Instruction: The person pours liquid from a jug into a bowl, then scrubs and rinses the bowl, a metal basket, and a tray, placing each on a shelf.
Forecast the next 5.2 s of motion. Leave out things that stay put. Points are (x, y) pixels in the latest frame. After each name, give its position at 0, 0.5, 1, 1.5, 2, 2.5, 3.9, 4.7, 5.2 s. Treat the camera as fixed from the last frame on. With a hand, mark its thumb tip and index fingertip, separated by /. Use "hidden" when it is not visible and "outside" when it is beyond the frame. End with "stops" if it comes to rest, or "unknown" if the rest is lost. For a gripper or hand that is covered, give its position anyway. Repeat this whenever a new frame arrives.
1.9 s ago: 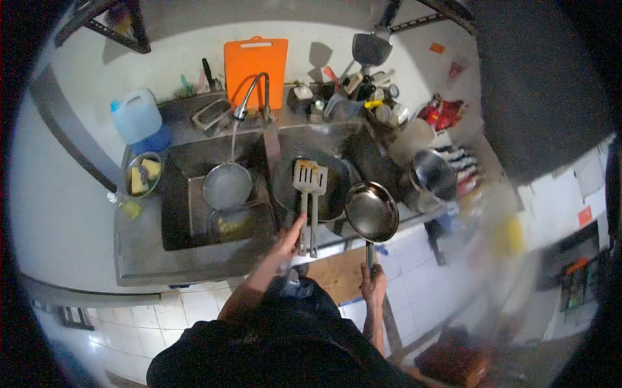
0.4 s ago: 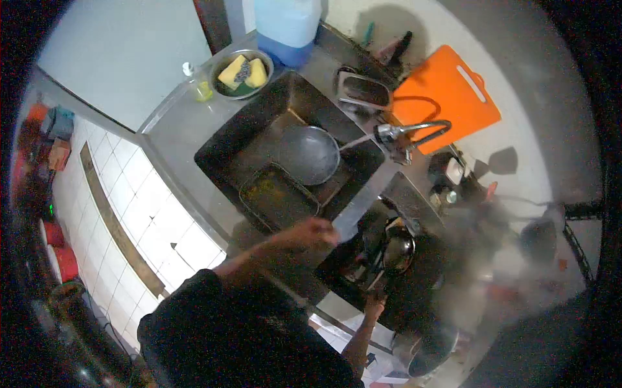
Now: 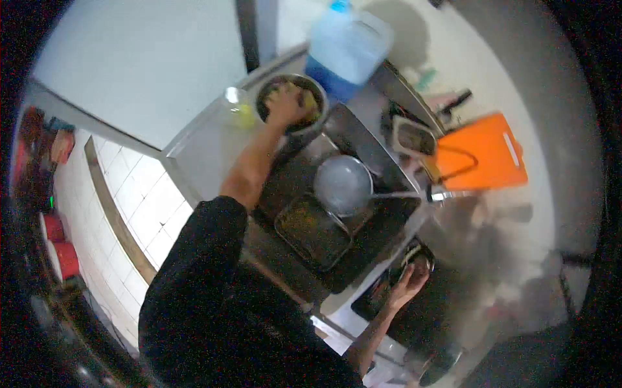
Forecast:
metal bowl with yellow sponges: (291, 103) (297, 120) (341, 183) (403, 207) (396, 200) (395, 194) (395, 202) (393, 202) (290, 150)
steel wool scourer: hidden hidden hidden (407, 211) (396, 203) (392, 198) (395, 206) (395, 203) (296, 152)
left hand: (310, 105)/(299, 88) (309, 131)/(305, 110) (349, 199)/(347, 190) (399, 207)/(408, 190) (351, 133)/(340, 118) (254, 134)/(238, 130) (346, 132)/(343, 115) (233, 212)/(231, 199) (238, 141)/(240, 132)
right hand: (414, 267)/(425, 262) (290, 142)/(292, 142) (321, 208)/(325, 203) (393, 227)/(396, 224) (390, 223)/(393, 219) (380, 217)/(385, 210) (386, 226)/(392, 222) (383, 223)/(387, 221) (296, 179)/(305, 174)

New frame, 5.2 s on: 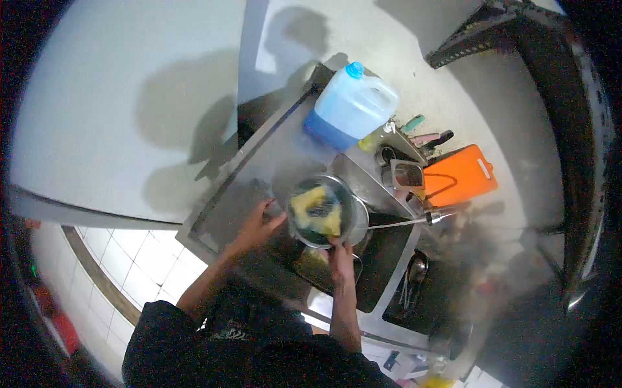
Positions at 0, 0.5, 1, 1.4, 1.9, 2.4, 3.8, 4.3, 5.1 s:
metal bowl with yellow sponges: (320, 210) (278, 193) (267, 199) (265, 200) (252, 216) (248, 222) (243, 227) (247, 230) (248, 224)
steel wool scourer: (320, 209) (276, 199) (276, 199) (276, 199) (276, 199) (276, 199) hidden hidden hidden
large jug of blue detergent: (350, 107) (350, 107) (339, 113) (325, 125) (312, 135) (299, 142) (294, 147) (297, 148) (296, 140)
left hand: (282, 215)/(273, 202) (249, 200)/(240, 184) (238, 203)/(230, 190) (234, 202)/(228, 188) (222, 215)/(216, 201) (217, 221)/(213, 207) (215, 230)/(209, 216) (216, 235)/(210, 221) (217, 228)/(211, 213)
right hand: (334, 235)/(336, 228) (388, 110)/(375, 113) (381, 88)/(377, 97) (340, 105)/(338, 117) (315, 133)/(317, 139) (282, 157)/(286, 162) (261, 177)/(266, 182) (263, 179)/(269, 185) (264, 164)/(266, 174)

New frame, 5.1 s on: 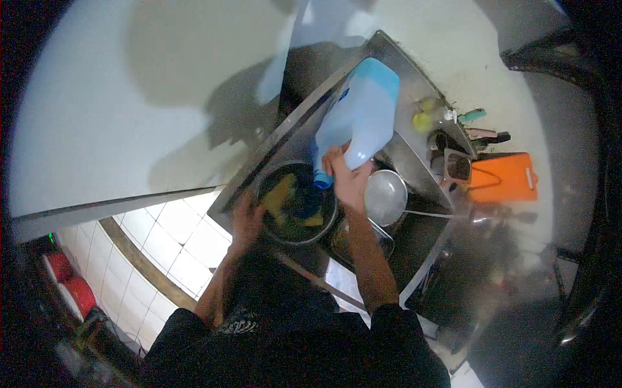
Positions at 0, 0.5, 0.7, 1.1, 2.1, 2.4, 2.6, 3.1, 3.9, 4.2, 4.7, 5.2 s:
metal bowl with yellow sponges: (296, 203) (312, 170) (309, 170) (323, 171) (328, 173) (379, 197) (413, 210) (430, 213) (420, 214) (424, 214) (422, 212) (429, 215)
steel wool scourer: hidden hidden hidden hidden hidden (444, 222) (468, 240) hidden hidden hidden hidden hidden
large jug of blue detergent: (359, 116) (387, 68) (389, 66) (395, 60) (409, 63) stops
left hand: (261, 205)/(255, 188) (278, 168)/(272, 153) (275, 169)/(270, 153) (292, 165)/(287, 155) (302, 173)/(292, 153) (364, 192)/(360, 175) (410, 202)/(408, 185) (435, 227)/(455, 218) (425, 218)/(437, 210) (427, 220)/(437, 210) (430, 223)/(443, 215) (431, 228)/(448, 213)
right hand: (332, 146)/(333, 159) (418, 24)/(414, 33) (432, 16)/(428, 24) (440, 15)/(431, 18) (443, 89)/(444, 88) (408, 222)/(408, 222) (420, 232)/(429, 229) (433, 235)/(437, 230) (429, 237)/(433, 232) (433, 238)/(437, 232) (427, 236)/(435, 231) (432, 236)/(439, 231)

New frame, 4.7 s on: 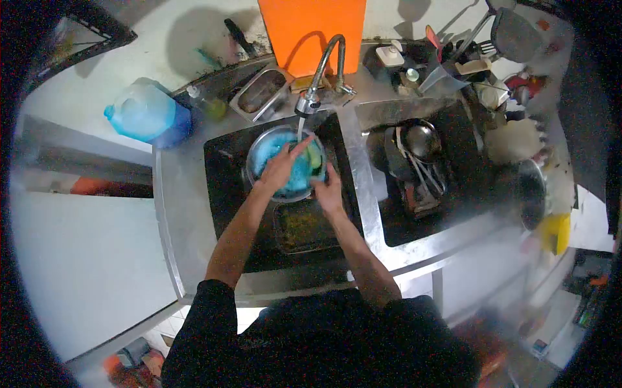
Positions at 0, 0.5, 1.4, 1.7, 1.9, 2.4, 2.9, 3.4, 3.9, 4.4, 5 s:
metal bowl with yellow sponges: (286, 163) (291, 159) (291, 162) (273, 175) (233, 203) (184, 241) stops
steel wool scourer: hidden hidden hidden (273, 171) (229, 200) (199, 214) (176, 225) (297, 197) (305, 200) (284, 187) (264, 195)
plain steel mixing bowl: (270, 178) (270, 178) (270, 178) (270, 178) (270, 178) (270, 178) (270, 178) (268, 165) (277, 167) (243, 185) (280, 189)
left hand: (297, 164)/(300, 142) (297, 169)/(290, 140) (300, 163)/(290, 139) (275, 190)/(258, 164) (234, 218)/(212, 199) (178, 247)/(166, 241) (180, 247)/(173, 240) (261, 184)/(251, 181) (264, 183)/(259, 181) (232, 200)/(230, 196) (262, 199)/(259, 193)
right hand: (312, 174)/(321, 158) (314, 171)/(321, 154) (314, 173)/(318, 158) (296, 185)/(300, 165) (256, 209)/(258, 190) (201, 240)/(198, 219) (180, 227)/(176, 220) (293, 193)/(298, 189) (300, 202)/(302, 195) (277, 187)/(281, 178) (263, 190)/(267, 189)

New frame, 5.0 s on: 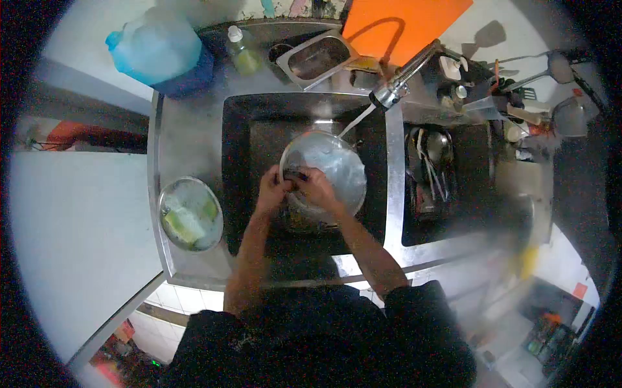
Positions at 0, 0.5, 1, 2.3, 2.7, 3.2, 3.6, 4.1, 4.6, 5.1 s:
steel wool scourer: (294, 176) (314, 202) (335, 180) hidden hidden (335, 150) (332, 137) (335, 135) (340, 125) hidden
plain steel mixing bowl: (324, 176) (307, 183) (324, 199) (312, 179) (322, 180) (330, 181) (332, 176) (339, 175) (333, 172) (319, 160)
left hand: (294, 181)/(291, 173) (281, 163)/(281, 161) (302, 138)/(295, 161) (271, 165)/(289, 173) (301, 163)/(299, 179) (312, 163)/(306, 174) (315, 151)/(307, 162) (316, 154)/(313, 162) (310, 142)/(316, 151) (277, 159)/(291, 154)
right hand: (296, 170)/(298, 170) (305, 207)/(311, 192) (326, 187)/(328, 178) (349, 175)/(351, 170) (330, 169)/(322, 145) (331, 143)/(332, 141) (326, 127)/(326, 130) (329, 129)/(330, 131) (333, 121)/(331, 123) (354, 171)/(358, 158)

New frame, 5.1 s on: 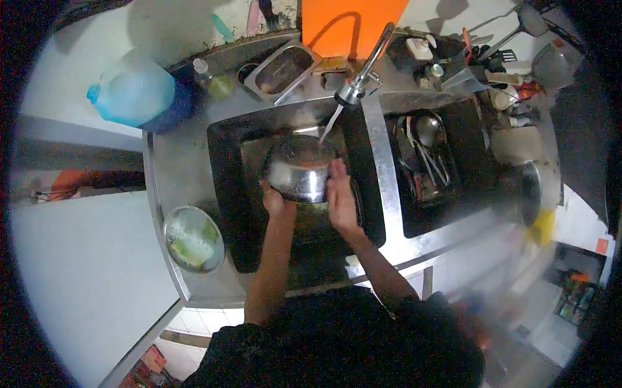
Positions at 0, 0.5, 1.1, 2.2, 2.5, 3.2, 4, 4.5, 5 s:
plain steel mixing bowl: (300, 169) (301, 174) (320, 177) (309, 183) (309, 182) (308, 150) (300, 160) (310, 165) (321, 170)
left hand: (264, 175)/(276, 167) (275, 169)/(288, 173) (285, 175)/(290, 183) (287, 152)/(296, 168) (297, 176)/(300, 178) (294, 140)/(299, 136) (260, 161)/(280, 159) (270, 161)/(280, 170) (290, 186)/(290, 176)
right hand: (336, 173)/(339, 159) (327, 160)/(324, 149) (326, 125)/(322, 130) (307, 167)/(305, 159) (315, 171)/(314, 160) (322, 133)/(318, 123) (337, 129)/(337, 127) (331, 119)/(324, 119) (353, 124)/(351, 142)

